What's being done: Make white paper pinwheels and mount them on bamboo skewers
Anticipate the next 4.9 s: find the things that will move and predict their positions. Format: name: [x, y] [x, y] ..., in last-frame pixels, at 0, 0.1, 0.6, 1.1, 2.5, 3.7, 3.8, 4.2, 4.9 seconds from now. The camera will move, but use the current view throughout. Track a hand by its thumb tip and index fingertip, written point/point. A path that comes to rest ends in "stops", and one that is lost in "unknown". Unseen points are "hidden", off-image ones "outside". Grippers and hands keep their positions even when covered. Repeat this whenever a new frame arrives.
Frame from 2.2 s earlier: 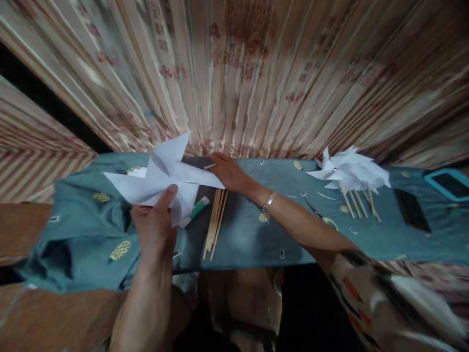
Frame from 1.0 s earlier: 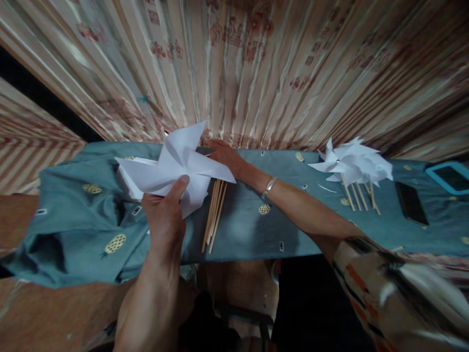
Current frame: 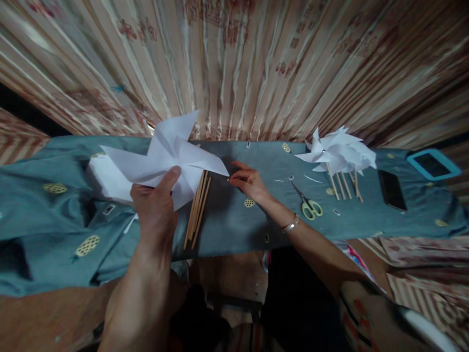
white paper pinwheel: [175, 163] [180, 162] [199, 166] [211, 171] [245, 187] stops
silver thumbtack: [228, 180] [230, 184] [238, 190] hidden [252, 193] [251, 193] [251, 193] [251, 193] hidden
left hand: [185, 166]/[172, 165] [187, 165]/[176, 168] [204, 168]/[195, 172] [215, 173]/[208, 174] [252, 193]/[250, 189] [251, 195]/[247, 189] stops
right hand: [229, 182]/[228, 183] [231, 185]/[229, 188] [244, 190]/[240, 190] [242, 191]/[238, 195] [256, 197]/[253, 196] [253, 196]/[253, 197] [254, 197]/[253, 198] [253, 197]/[253, 198] [253, 199]/[270, 161]

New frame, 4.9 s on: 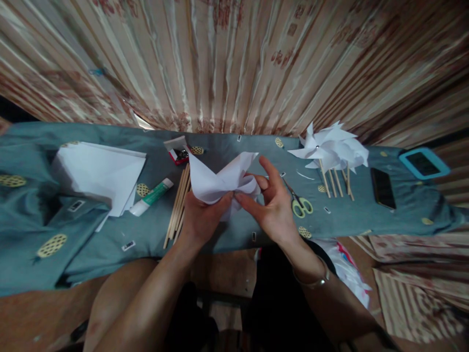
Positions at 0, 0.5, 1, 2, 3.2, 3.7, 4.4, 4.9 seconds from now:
white paper pinwheel: [227, 186] [230, 188] [231, 189] [235, 195] stops
left hand: [236, 195]/[231, 185] [237, 196]/[231, 190] [235, 196]/[231, 191] [239, 200]/[233, 198] stops
right hand: [234, 197]/[257, 156] [238, 201]/[260, 159] [237, 198]/[255, 163] [241, 199]/[255, 167] [238, 198]/[247, 173] stops

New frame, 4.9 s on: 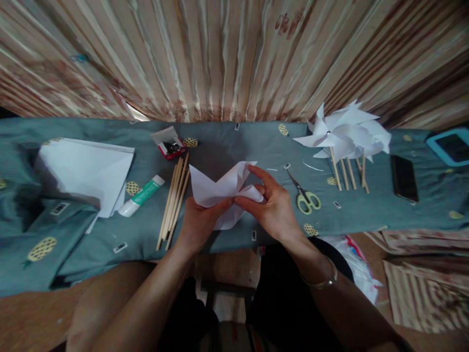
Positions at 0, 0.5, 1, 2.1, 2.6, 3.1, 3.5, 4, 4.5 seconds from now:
white paper pinwheel: [229, 193] [242, 191] [242, 195] [234, 203] [241, 209] [261, 207] [266, 209] [254, 210] [262, 230]
bamboo skewer: hidden hidden [188, 192] [216, 195] [221, 195] [226, 201] [231, 215] [224, 212] [233, 227]
left hand: [236, 198]/[228, 192] [189, 188]/[192, 186] [187, 195]/[190, 198] [228, 183]/[229, 187] [233, 190]/[235, 192] [236, 200]/[238, 196] [237, 209]/[242, 205] [229, 208]/[239, 201] [239, 224]/[252, 222]
right hand: [234, 198]/[244, 167] [253, 195]/[267, 163] [253, 203]/[266, 167] [245, 208]/[268, 157] [245, 209]/[241, 202] [278, 207]/[269, 191] [283, 210]/[282, 194] [270, 212]/[257, 201] [264, 225]/[249, 212]

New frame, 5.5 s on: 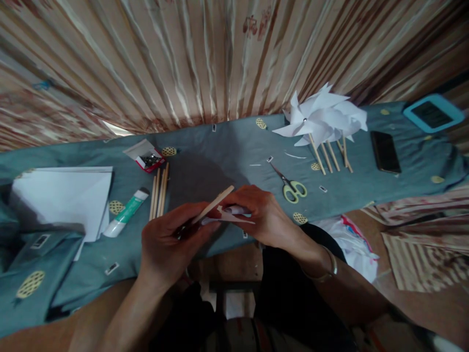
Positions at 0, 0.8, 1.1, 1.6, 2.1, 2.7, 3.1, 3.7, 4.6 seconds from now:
bamboo skewer: [195, 222] [187, 211] [197, 216] [203, 215] [203, 215] [203, 215] [201, 217] [204, 213] [188, 224]
left hand: [217, 222]/[217, 213] [195, 206]/[205, 203] [206, 212]/[210, 212] [209, 213]/[212, 215] [208, 214]/[213, 214] [207, 217]/[213, 215] [201, 216]/[214, 216] [196, 223]/[214, 217] [200, 236]/[214, 213]
right hand: [226, 211]/[218, 211] [236, 215]/[222, 205] [236, 216]/[233, 181] [241, 209]/[243, 173] [242, 210]/[241, 176] [241, 210]/[240, 177] [245, 213]/[244, 180] [242, 208]/[245, 180] [241, 216]/[229, 190]

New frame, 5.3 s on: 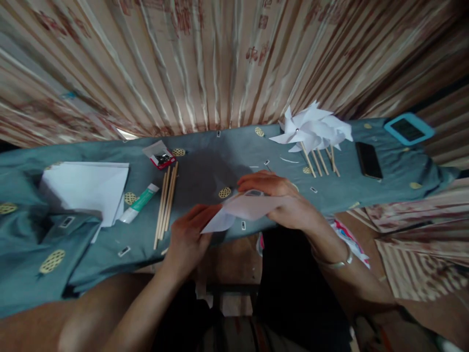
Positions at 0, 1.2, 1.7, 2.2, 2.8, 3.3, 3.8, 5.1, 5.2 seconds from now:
white paper pinwheel: [242, 207] [226, 219] [226, 219] [226, 219] [226, 218] [225, 217] [225, 217] [214, 135] [208, 132]
bamboo skewer: [202, 223] [227, 265] [229, 262] [229, 261] [229, 259] [229, 256] [227, 255] [221, 187] [215, 182]
left hand: [215, 219]/[225, 214] [235, 241]/[230, 236] [235, 244]/[234, 242] [236, 244]/[234, 242] [235, 245]/[235, 242] [233, 244]/[234, 242] [233, 243]/[233, 242] [227, 175]/[225, 174] [222, 169]/[220, 170]
right hand: [249, 200]/[239, 199] [230, 213]/[224, 204] [230, 212]/[224, 204] [230, 212]/[224, 202] [230, 213]/[226, 207] [229, 213]/[226, 210] [228, 213]/[229, 209] [252, 161]/[245, 168] [237, 176]/[232, 186]

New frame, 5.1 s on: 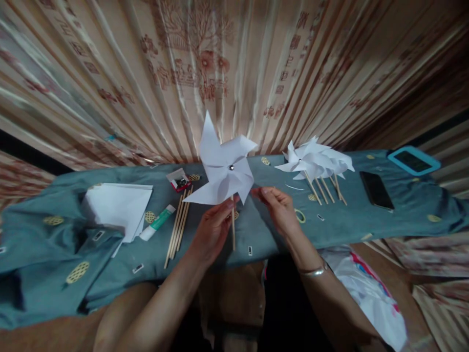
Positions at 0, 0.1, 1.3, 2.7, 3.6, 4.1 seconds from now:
bamboo skewer: [233, 211] [228, 207] [229, 201] [232, 208] stops
left hand: [238, 201]/[236, 200] [234, 196]/[233, 196] [233, 208]/[229, 203] [237, 211]/[235, 208] stops
right hand: [260, 189]/[253, 194] [246, 201]/[242, 210] [254, 188]/[252, 188] [251, 189]/[247, 200] [253, 186]/[256, 183] [244, 195]/[246, 195]

